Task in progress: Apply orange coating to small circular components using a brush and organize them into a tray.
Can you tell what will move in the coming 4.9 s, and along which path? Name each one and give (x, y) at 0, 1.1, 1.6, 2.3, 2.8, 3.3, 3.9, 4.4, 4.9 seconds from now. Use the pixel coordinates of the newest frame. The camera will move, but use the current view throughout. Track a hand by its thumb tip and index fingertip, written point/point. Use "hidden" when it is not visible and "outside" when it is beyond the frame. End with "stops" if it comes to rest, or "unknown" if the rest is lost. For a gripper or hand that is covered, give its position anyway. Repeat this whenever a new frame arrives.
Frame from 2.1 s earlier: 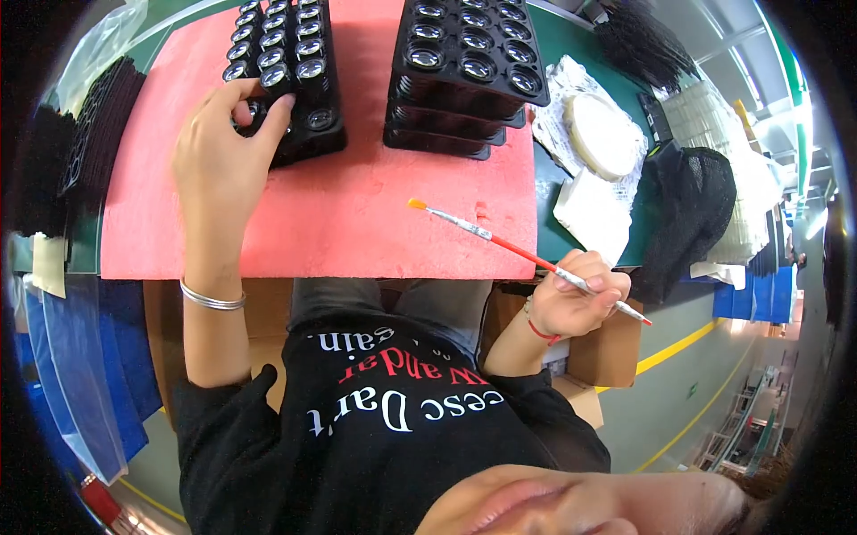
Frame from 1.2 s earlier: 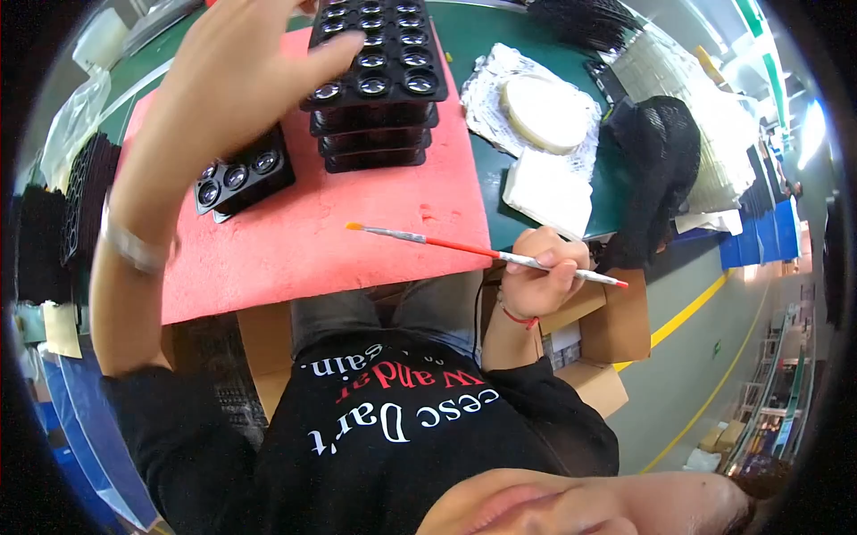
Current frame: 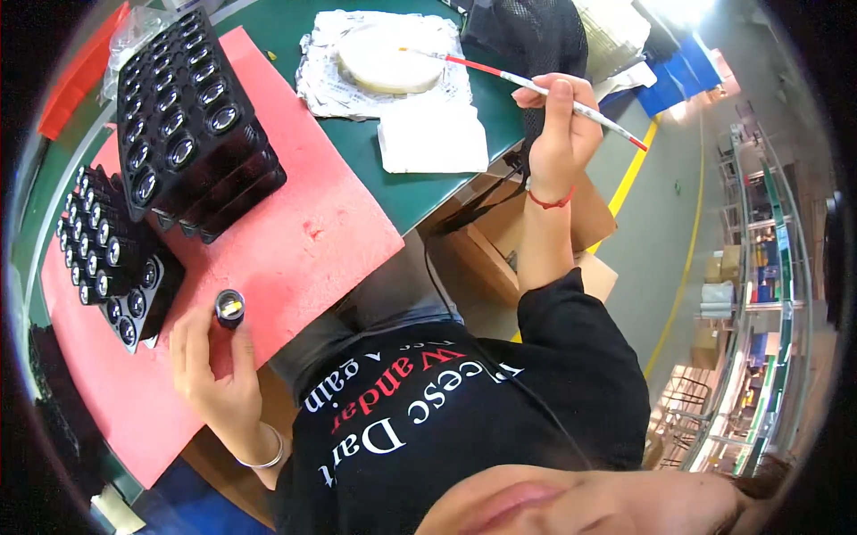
red-handled paintbrush: (533, 86) (517, 101) (409, 226) (377, 229) (368, 231) (366, 212) (361, 209) (364, 230) (383, 249)
black cylindrical lens component: (230, 308) (245, 322) (240, 303) (235, 305) (228, 311) (219, 318) (102, 307) stops
left hand: (240, 327)/(219, 300) (256, 341)/(227, 318) (247, 331)/(215, 306) (241, 338)/(210, 311) (227, 344)/(213, 310) (219, 345)/(203, 313) (118, 322)/(98, 310) (84, 293)/(64, 307) (231, 49)/outside
right hand: (564, 85)/(544, 82) (577, 105)/(549, 102) (540, 169)/(494, 183) (496, 181)/(455, 192) (488, 197)/(443, 206) (495, 193)/(453, 194) (488, 195)/(447, 203) (488, 197)/(446, 202) (463, 213)/(428, 220)

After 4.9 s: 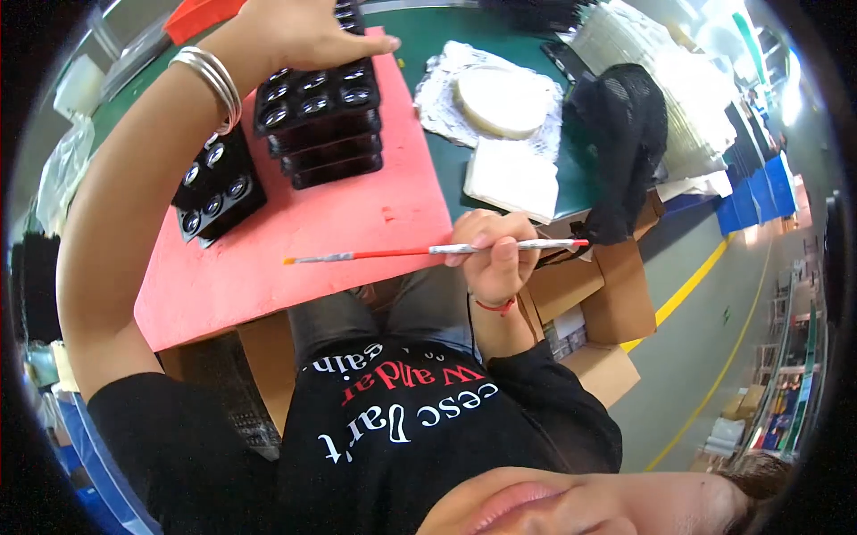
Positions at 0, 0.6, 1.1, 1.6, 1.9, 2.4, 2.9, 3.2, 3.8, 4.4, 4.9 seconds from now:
red-handled paintbrush: (437, 250) (567, 279) (580, 285) (587, 286) (578, 275) (554, 259) (606, 203) (599, 150) (606, 143) (569, 188) (463, 200)
black cylindrical lens component: hidden hidden hidden hidden hidden (272, 130) (302, 195) (335, 211) (320, 225) (292, 210) (289, 206)
black plastic tray with holes: (316, 67) outside outside stops
left hand: (373, 46)/outside outside outside outside (580, 2)/outside (279, 154)/(242, 137) (311, 206)/(290, 172) (338, 231)/(327, 208) (328, 246)/(319, 205) (301, 236)/(290, 210) (302, 229)/(291, 208)
right hand: (512, 243)/(483, 240) (636, 282)/(617, 283) (642, 288)/(621, 287) (644, 292)/(624, 291) (642, 274)/(621, 274) (639, 249)/(613, 250) (656, 221)/(630, 211) (635, 158)/(611, 157) (656, 154)/(630, 153) (676, 216)/(641, 205) (607, 198)/(556, 204)

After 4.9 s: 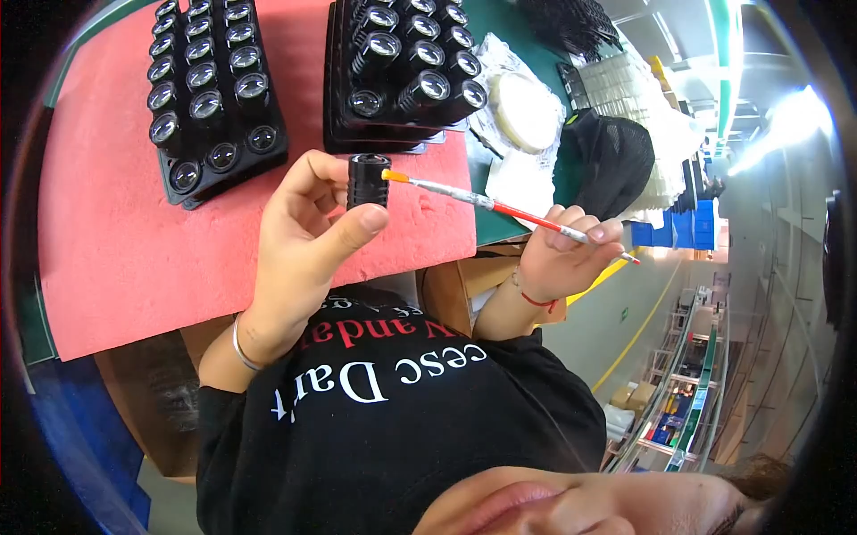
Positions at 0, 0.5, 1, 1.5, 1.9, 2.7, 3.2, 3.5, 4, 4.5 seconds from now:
red-handled paintbrush: (512, 211) (513, 208) (509, 209) (531, 210) (510, 223) (510, 229) (585, 190) (583, 191) (545, 207) (488, 228)
black cylindrical lens component: (368, 185) (373, 181) (377, 190) (271, 147) (249, 126) stops
black cylindrical lens component: (427, 92) (427, 92) (427, 92) (427, 92) (427, 92) (419, 89) (382, 220) (385, 221) (374, 210) (382, 211)
left hand: (383, 216)/(359, 184) (365, 194)/(371, 174) (367, 199)/(384, 175) (285, 172)/(260, 138) (257, 146)/(231, 131) (401, 114)/(392, 83) (372, 240)/(374, 207) (373, 242)/(380, 209) (375, 233)/(360, 204) (386, 236)/(369, 203)
right hand: (626, 251)/(593, 243) (616, 246)/(586, 236) (605, 238)/(578, 232) (593, 222)/(576, 223) (588, 227)/(568, 230) (589, 231)/(571, 231) (619, 221)/(600, 209) (612, 209)/(593, 200) (613, 236)/(596, 233) (585, 236)/(559, 233)

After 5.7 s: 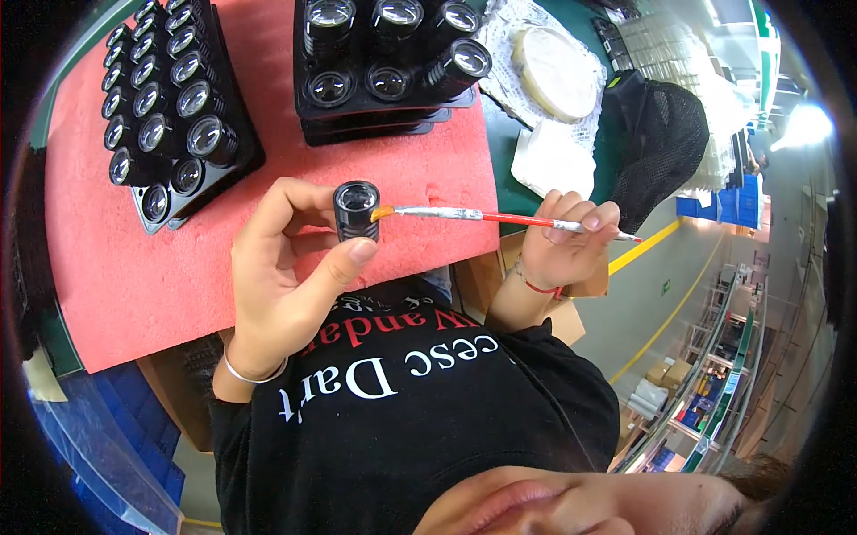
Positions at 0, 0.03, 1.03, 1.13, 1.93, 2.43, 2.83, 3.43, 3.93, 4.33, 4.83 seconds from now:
red-handled paintbrush: (506, 218) (506, 216) (505, 214) (507, 214) (513, 232) (631, 176) (635, 176) (486, 216) (477, 217) (483, 210) (497, 209)
black cylindrical lens component: (356, 213) (357, 213) (168, 171) stops
black cylindrical lens component: (329, 21) (329, 21) (329, 21) (329, 21) (308, 28) (331, 209) (323, 204) (320, 206) (314, 207) (310, 216) (132, 212)
left hand: (369, 243)/(343, 209) (368, 243)/(345, 210) (189, 192)/(155, 187) (191, 189)/(156, 185) (316, 46)/(279, 11) (319, 231)/(338, 189) (323, 221)/(324, 184) (331, 232)/(302, 190) (321, 236)/(300, 191) (311, 243)/(304, 197) (152, 222)/(117, 219)
right hand: (620, 232)/(591, 228) (620, 230)/(591, 227) (614, 240)/(582, 230) (614, 241)/(581, 231) (618, 248)/(585, 240) (659, 208)/(640, 192) (666, 197)/(644, 184) (616, 235)/(584, 225) (603, 238)/(569, 224) (604, 243)/(571, 223) (606, 246)/(573, 232)

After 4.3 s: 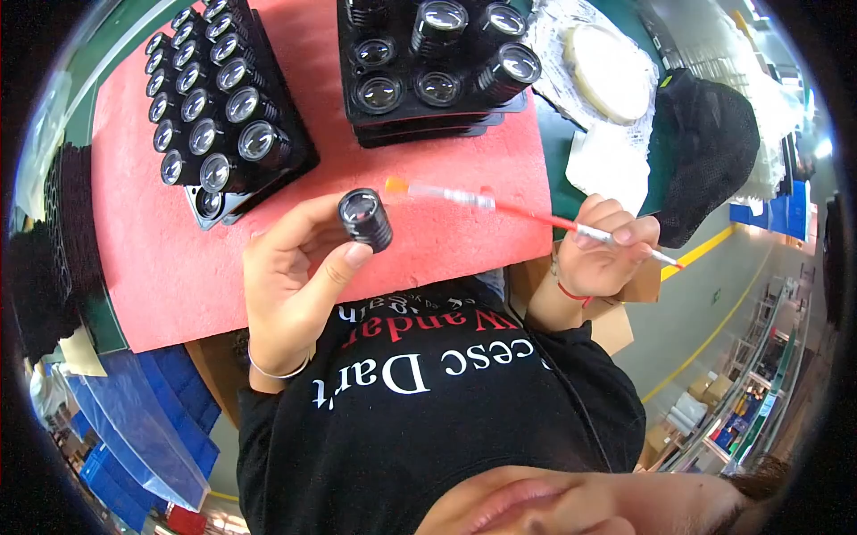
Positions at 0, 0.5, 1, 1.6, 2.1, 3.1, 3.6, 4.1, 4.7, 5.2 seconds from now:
red-handled paintbrush: (536, 215) (550, 214) (551, 209) (548, 219) (550, 221) (549, 239) (550, 229) (551, 221) stops
black cylindrical lens component: (364, 219) (186, 211) (193, 204) (193, 204) (193, 204) hidden hidden hidden hidden hidden
black plastic tray with holes: (54, 237) (54, 237) (54, 237) (64, 215) (54, 184) (196, 100) (201, 95) (210, 94) stops
left hand: (364, 245)/(358, 201) (206, 220)/(170, 217) (174, 227)/(138, 211) (59, 195)/(47, 211) unknown
right hand: (653, 255)/(622, 232) (655, 257)/(624, 240) (652, 260)/(625, 239) (643, 263)/(615, 242) (644, 262)/(615, 243) (645, 273)/(614, 252) (648, 262)/(618, 249) (651, 256)/(623, 240) (652, 253)/(623, 241) unknown

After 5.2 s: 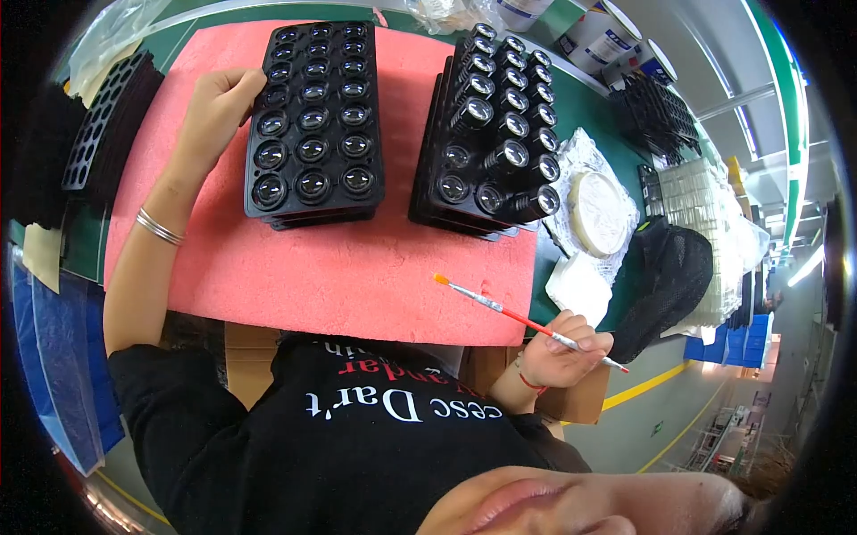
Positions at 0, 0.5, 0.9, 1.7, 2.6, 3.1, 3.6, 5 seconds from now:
red-handled paintbrush: (531, 322) (531, 324) (530, 325) (530, 327) (647, 315) (633, 306) (514, 320) (515, 323)
black cylindrical lens component: (474, 114) (474, 114) (474, 114) (476, 115) (389, 295) (390, 288) (384, 271) (319, 323)
left hand: (262, 72)/(253, 108) (261, 71)/(261, 101) (258, 71)/(259, 102) (450, 122)/(437, 82) (365, 304)/(383, 279) (376, 300)/(378, 276) (383, 291)/(362, 264) (321, 328)/(323, 274)

